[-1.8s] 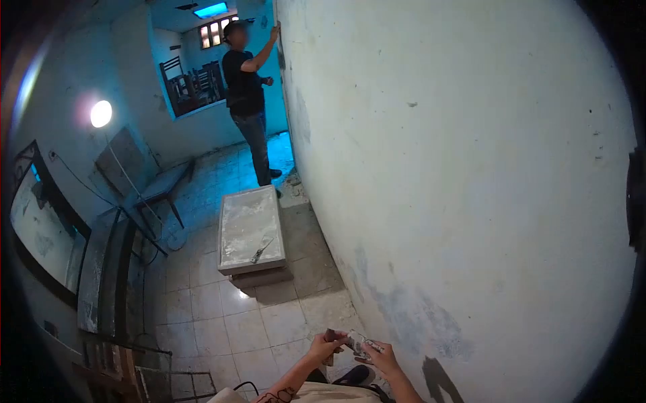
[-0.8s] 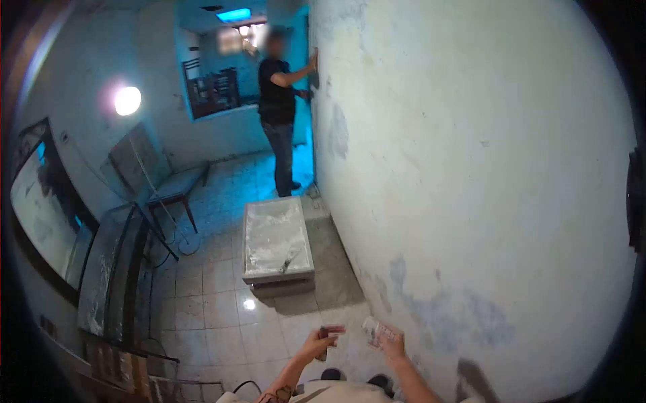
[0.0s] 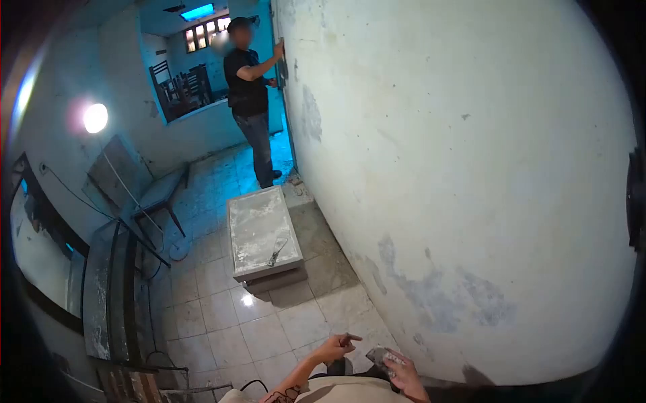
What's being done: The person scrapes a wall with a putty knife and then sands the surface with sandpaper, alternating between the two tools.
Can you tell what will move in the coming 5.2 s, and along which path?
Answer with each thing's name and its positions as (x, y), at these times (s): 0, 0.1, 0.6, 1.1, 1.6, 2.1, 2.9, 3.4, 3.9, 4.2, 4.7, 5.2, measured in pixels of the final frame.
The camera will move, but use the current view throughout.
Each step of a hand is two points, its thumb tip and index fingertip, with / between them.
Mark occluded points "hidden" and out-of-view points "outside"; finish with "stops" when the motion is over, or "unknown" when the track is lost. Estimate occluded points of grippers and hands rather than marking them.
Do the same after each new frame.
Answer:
flat metal putty knife: (386, 360) (389, 359) (466, 315) (473, 310) (475, 306) (475, 301) (469, 300) (470, 300) (468, 298) stops
folded brown sandpaper: (343, 342) (349, 340) (448, 327) (460, 322) (457, 326) (460, 320) (448, 319) (453, 318) stops
left hand: (355, 348)/(359, 341) (359, 346)/(364, 341) (446, 333)/(461, 309) (464, 329)/(469, 304) (465, 327)/(472, 308) (471, 319)/(476, 313) (460, 319)/(464, 313) (461, 323)/(466, 297) (463, 319)/(466, 298) (462, 323)/(467, 297) (466, 319)/(467, 297) (465, 318)/(467, 300)
right hand: (385, 359)/(385, 350) (389, 358)/(390, 350) (467, 318)/(472, 302) (474, 305)/(469, 295) (471, 302)/(473, 299) (473, 302)/(469, 310) (454, 302)/(461, 310) (462, 302)/(468, 312) stops

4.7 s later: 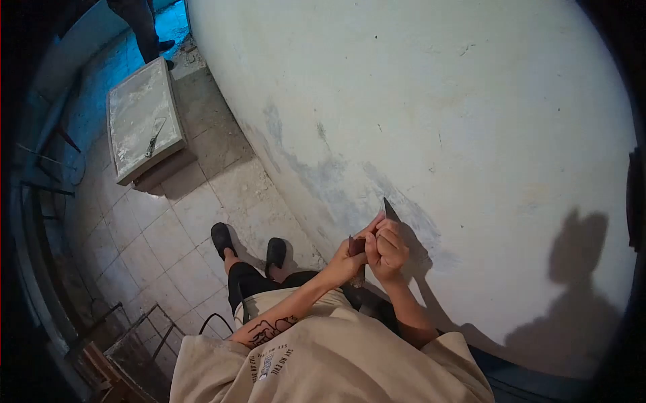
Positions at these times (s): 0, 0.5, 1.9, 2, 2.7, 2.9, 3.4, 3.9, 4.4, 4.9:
folded brown sandpaper: (356, 248) (358, 245) (359, 249) (362, 250) (373, 252) (370, 249) (364, 249) (368, 255) (363, 260) (359, 249)
left hand: (375, 256)/(380, 217) (374, 251)/(380, 220) (379, 247)/(381, 220) (382, 248)/(382, 219) (389, 253)/(384, 213) (390, 254)/(383, 217) (383, 255)/(379, 219) (388, 259)/(384, 219) (380, 262)/(380, 225) (380, 247)/(375, 213)
right hand: (367, 232)/(378, 246) (367, 226)/(376, 238) (386, 230)/(391, 212) (384, 230)/(392, 213) (374, 250)/(379, 247) (374, 248)/(380, 250) (364, 248)/(373, 248) (370, 249)/(379, 248) (360, 250)/(371, 252) (369, 249)/(371, 243)

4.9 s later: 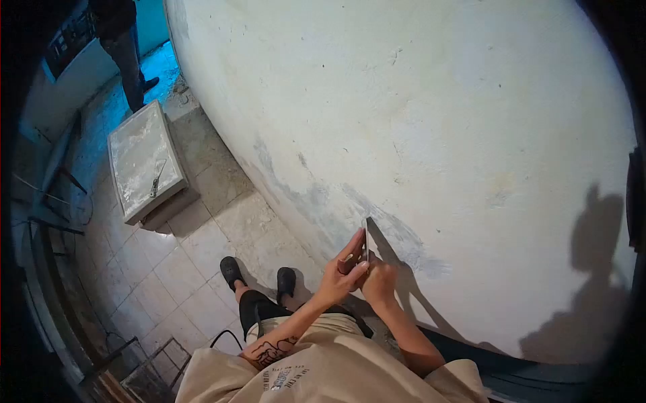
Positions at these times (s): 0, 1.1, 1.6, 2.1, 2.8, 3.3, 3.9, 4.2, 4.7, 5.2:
flat metal putty knife: (365, 243) (369, 237) (364, 229) (365, 233) (367, 236) (365, 232) (361, 230) (360, 225) stops
folded brown sandpaper: (347, 265) (361, 259) (355, 251) (356, 254) (357, 258) (354, 255) (350, 253) (346, 248) stops
left hand: (367, 261)/(359, 229) (372, 256)/(367, 229) (371, 246)/(362, 217) (370, 250)/(361, 221) (369, 250)/(362, 223) (367, 249)/(361, 223) (364, 246)/(358, 219) (361, 241)/(356, 212) (363, 241)/(357, 213) (359, 239)/(354, 213)
right hand: (360, 265)/(362, 259) (359, 263)/(365, 266) (357, 254)/(363, 256) (358, 255)/(363, 254) (360, 259)/(366, 259) (359, 256)/(363, 256) (353, 252)/(358, 252) (349, 249)/(354, 248) (350, 249)/(355, 249) (347, 243)/(353, 243)

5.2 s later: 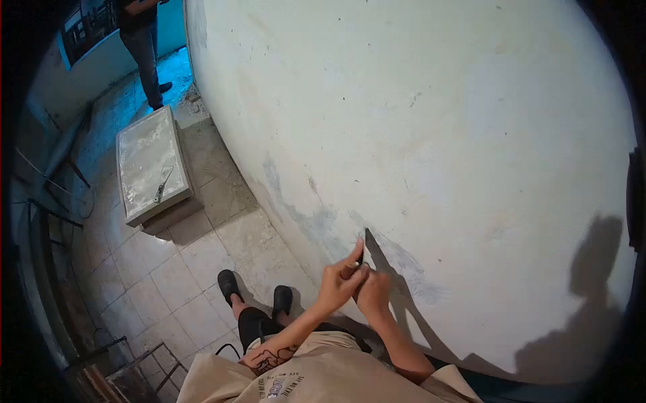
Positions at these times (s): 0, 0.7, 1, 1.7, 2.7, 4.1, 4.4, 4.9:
flat metal putty knife: (362, 251) (361, 244) (359, 243) (360, 245) (354, 231) stops
folded brown sandpaper: (348, 271) (348, 264) (347, 264) (348, 266) (343, 253) (343, 249) (345, 255) (345, 248)
left hand: (363, 266)/(359, 241) (361, 259)/(358, 235) (360, 259)/(356, 235) (359, 257)/(356, 235) (357, 251)/(352, 226) (357, 243)/(352, 218) (358, 252)/(353, 224) (358, 246)/(355, 225)
right hand: (350, 269)/(356, 269) (353, 268)/(358, 270) (351, 267)/(357, 267) (350, 267)/(356, 268) (348, 258)/(353, 258) (342, 254)/(345, 256) stops

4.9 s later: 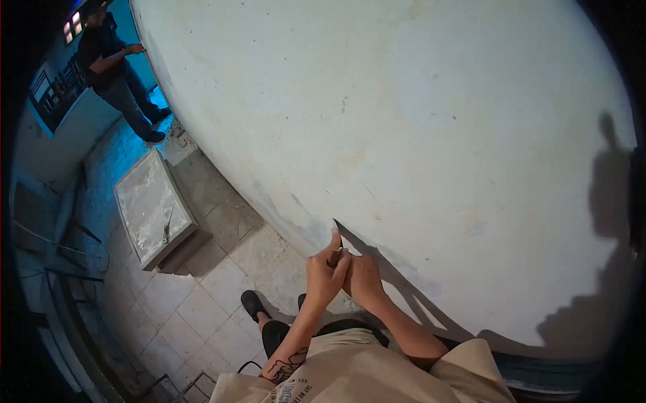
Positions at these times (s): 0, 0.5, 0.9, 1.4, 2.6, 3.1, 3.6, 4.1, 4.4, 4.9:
flat metal putty knife: (338, 240) (336, 239) (334, 243) (334, 242) (334, 242) (331, 237) (335, 243) (329, 237) (331, 238) (319, 260)
folded brown sandpaper: (334, 258) (329, 253) (325, 256) (326, 255) (326, 255) (324, 249) (328, 256) (321, 250) (323, 252) (289, 267)
left hand: (347, 254)/(341, 234) (341, 247)/(337, 238) (338, 249)/(334, 261) (342, 255)/(337, 242) (339, 253)/(335, 241) (337, 247)/(331, 234) (339, 249)/(335, 234) (333, 247)/(328, 231) (335, 252)/(331, 234) (300, 253)/(300, 240)
right hand: (336, 267)/(341, 265) (332, 268)/(337, 269) (329, 270)/(335, 271) (334, 267)/(339, 271) (329, 269)/(334, 270) (332, 260)/(336, 263) (335, 267)/(339, 270) (326, 264)/(331, 266) (327, 263)/(333, 266) (321, 270)/(331, 274)

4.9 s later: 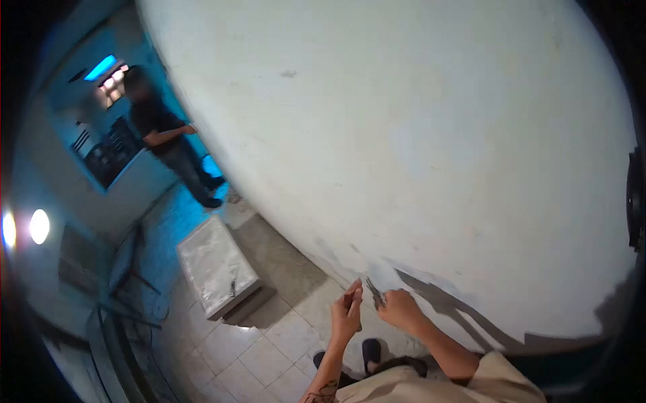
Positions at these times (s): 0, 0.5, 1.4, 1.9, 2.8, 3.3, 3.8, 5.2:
flat metal putty knife: (374, 293) (257, 287) (280, 371) (329, 393) (327, 392) (323, 382) (427, 314) (444, 303)
folded brown sandpaper: (349, 300) (205, 329) (258, 385) (244, 376) (258, 385) (280, 392) (385, 349) (415, 322)
left hand: (358, 288)/(358, 279) (209, 313)/(220, 304) (263, 381)/(266, 373) (250, 372)/(229, 349) (266, 381)/(263, 364) (291, 386)/(292, 370) (397, 344)/(401, 321) (425, 318)/(435, 293)
right hand: (377, 301)/(386, 304) (248, 306)/(239, 303) (277, 372)/(292, 378) (321, 383)/(336, 384) (320, 394)/(324, 388) (329, 384)/(326, 367) (425, 316)/(430, 305) (445, 307)/(451, 292)

